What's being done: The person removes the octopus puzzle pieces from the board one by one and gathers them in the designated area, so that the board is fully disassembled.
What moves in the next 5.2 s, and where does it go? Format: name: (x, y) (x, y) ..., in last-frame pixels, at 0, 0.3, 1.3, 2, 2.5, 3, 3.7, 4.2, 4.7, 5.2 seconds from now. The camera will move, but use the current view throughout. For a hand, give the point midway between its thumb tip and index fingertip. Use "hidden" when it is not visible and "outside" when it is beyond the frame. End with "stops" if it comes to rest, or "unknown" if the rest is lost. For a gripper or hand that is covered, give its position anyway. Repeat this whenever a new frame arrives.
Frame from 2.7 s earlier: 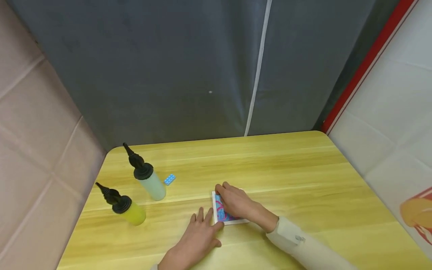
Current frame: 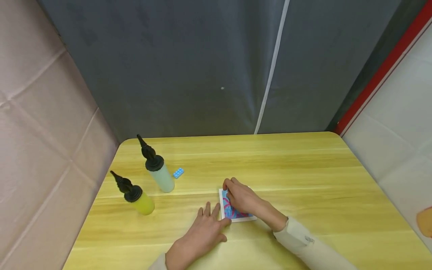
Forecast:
blue and pink puzzle piece: (225, 194) (225, 193) (231, 192) (238, 190) (243, 189) (248, 188) (256, 188) (259, 189) (259, 188) hidden
right hand: (225, 193) (225, 194) (232, 189) (240, 187) (245, 185) (250, 185) (258, 185) (261, 185) (261, 185) (249, 187)

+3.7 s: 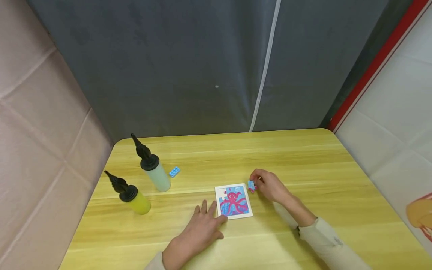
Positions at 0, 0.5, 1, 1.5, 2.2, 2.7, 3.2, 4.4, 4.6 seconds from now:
right hand: (254, 182) (256, 183) (256, 182) (245, 184) (229, 190) (226, 195) (226, 195) (229, 191) (229, 191)

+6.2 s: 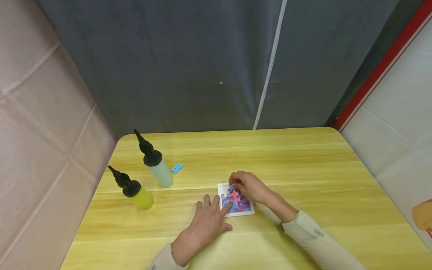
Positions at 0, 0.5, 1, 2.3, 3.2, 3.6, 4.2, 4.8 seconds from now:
blue and pink puzzle piece: (232, 188) (233, 185) (239, 184) (254, 183) (264, 183) (268, 183) (270, 183) hidden
right hand: (232, 188) (234, 184) (239, 184) (255, 182) (266, 181) (270, 181) (271, 180) (264, 180)

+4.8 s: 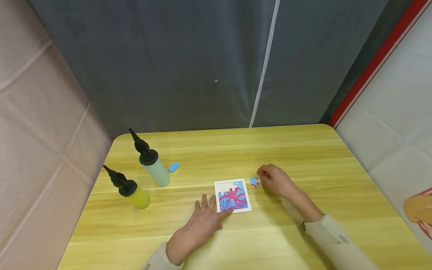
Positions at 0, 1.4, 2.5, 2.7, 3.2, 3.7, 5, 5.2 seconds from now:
blue and pink puzzle piece: (240, 185) (240, 186) (241, 182) (243, 181) (249, 180) (253, 179) (264, 178) (266, 178)
right hand: (260, 177) (238, 190) (242, 180) (244, 179) (250, 177) (255, 176) (266, 173) (268, 174)

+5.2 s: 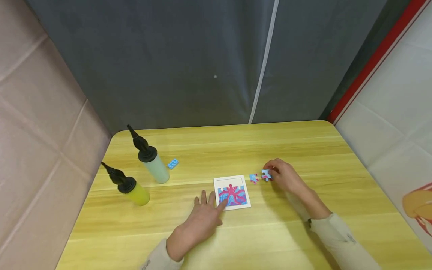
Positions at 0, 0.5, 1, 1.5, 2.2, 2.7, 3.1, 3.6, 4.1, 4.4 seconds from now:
blue and pink puzzle piece: (266, 175) (272, 176) (278, 175) (282, 177) hidden hidden (282, 177) stops
right hand: (268, 171) (275, 171) (280, 171) (283, 173) (274, 172) (257, 174) (244, 178) (230, 187) (226, 191) (226, 191)

